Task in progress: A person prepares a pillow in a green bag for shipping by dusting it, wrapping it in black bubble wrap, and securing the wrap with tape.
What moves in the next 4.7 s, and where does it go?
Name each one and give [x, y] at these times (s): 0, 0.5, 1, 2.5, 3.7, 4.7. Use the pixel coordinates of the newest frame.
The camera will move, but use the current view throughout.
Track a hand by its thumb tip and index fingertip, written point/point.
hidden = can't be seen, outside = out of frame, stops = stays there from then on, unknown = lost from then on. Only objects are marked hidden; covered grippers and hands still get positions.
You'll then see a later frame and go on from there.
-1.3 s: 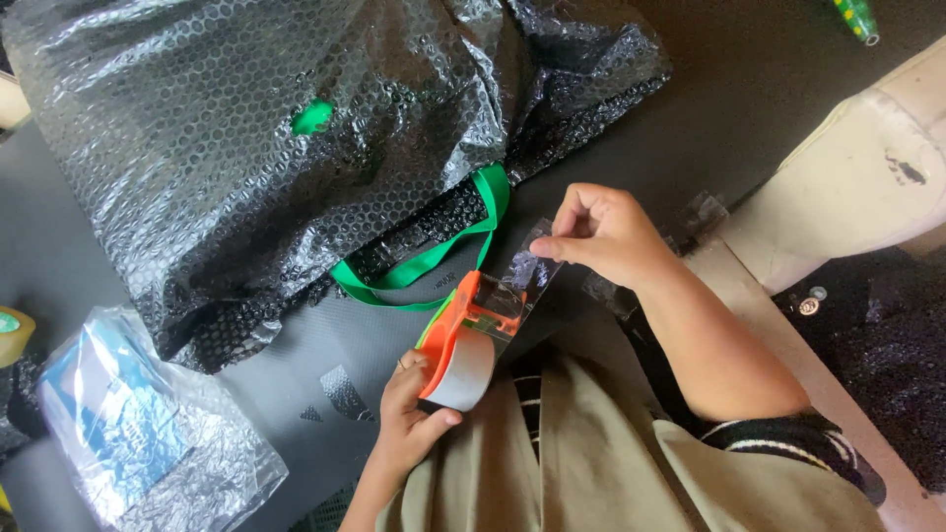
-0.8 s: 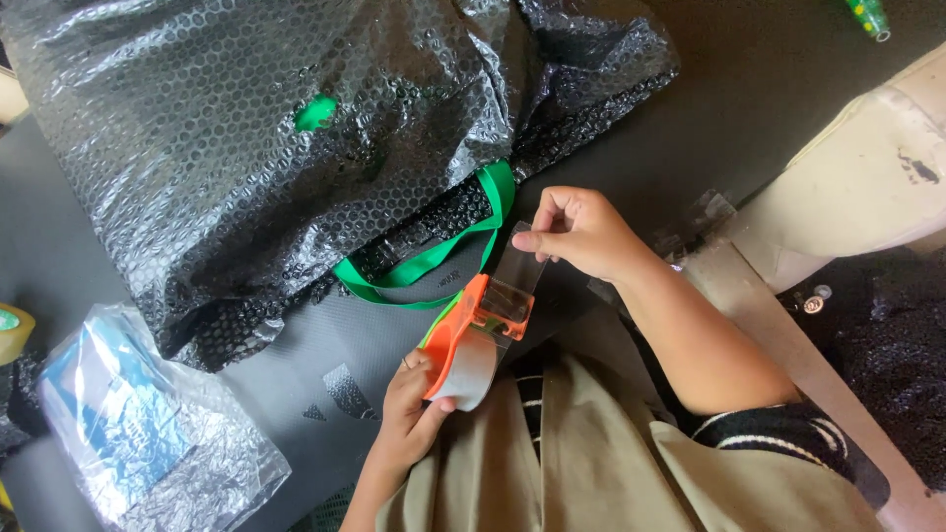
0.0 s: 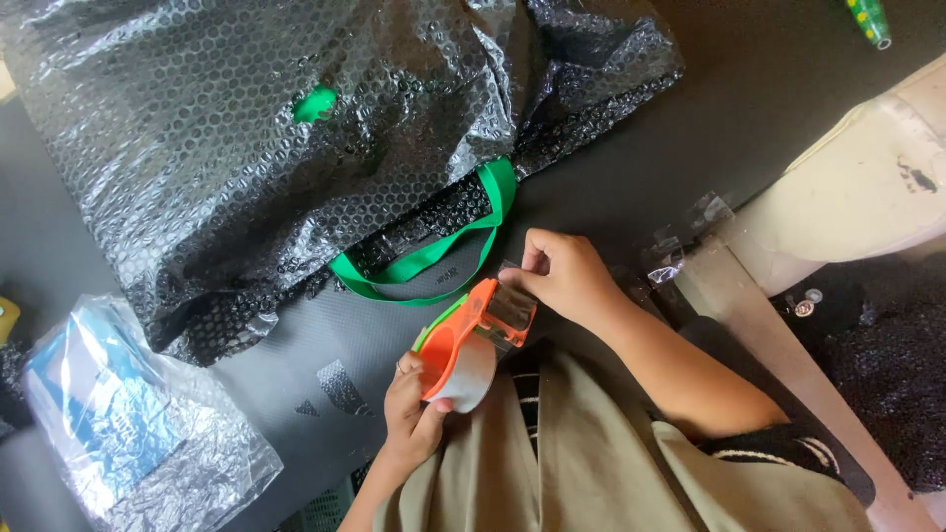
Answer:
orange tape dispenser with tape roll: [467, 347] [456, 361] [351, 407] [430, 328] stops
strip of clear tape: [511, 281] [516, 289] [497, 338] [568, 312] stops
left hand: [442, 404]/[431, 404] [431, 412]/[411, 415] [336, 489]/[329, 431] [417, 372]/[403, 387] [416, 376]/[403, 389] [406, 378]/[399, 389]
right hand: [500, 278]/[536, 276] [500, 274]/[535, 268] [518, 329]/[532, 319] [590, 314]/[594, 316] [568, 320]/[571, 312] [561, 266]/[561, 265]

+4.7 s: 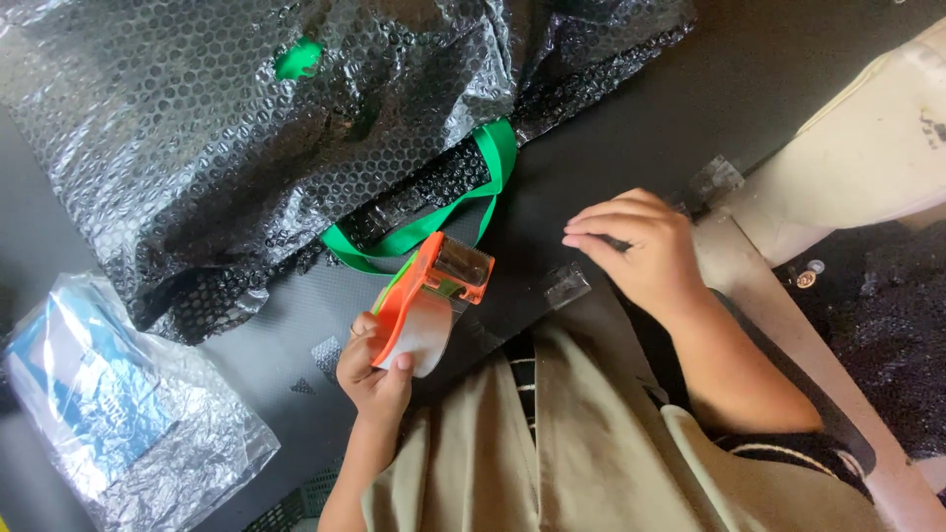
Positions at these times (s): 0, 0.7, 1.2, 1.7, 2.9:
right hand: [567, 236]/[567, 235] [595, 313]/[593, 304] [631, 357]/[615, 330] [582, 322]/[571, 274] [580, 319]/[576, 311]

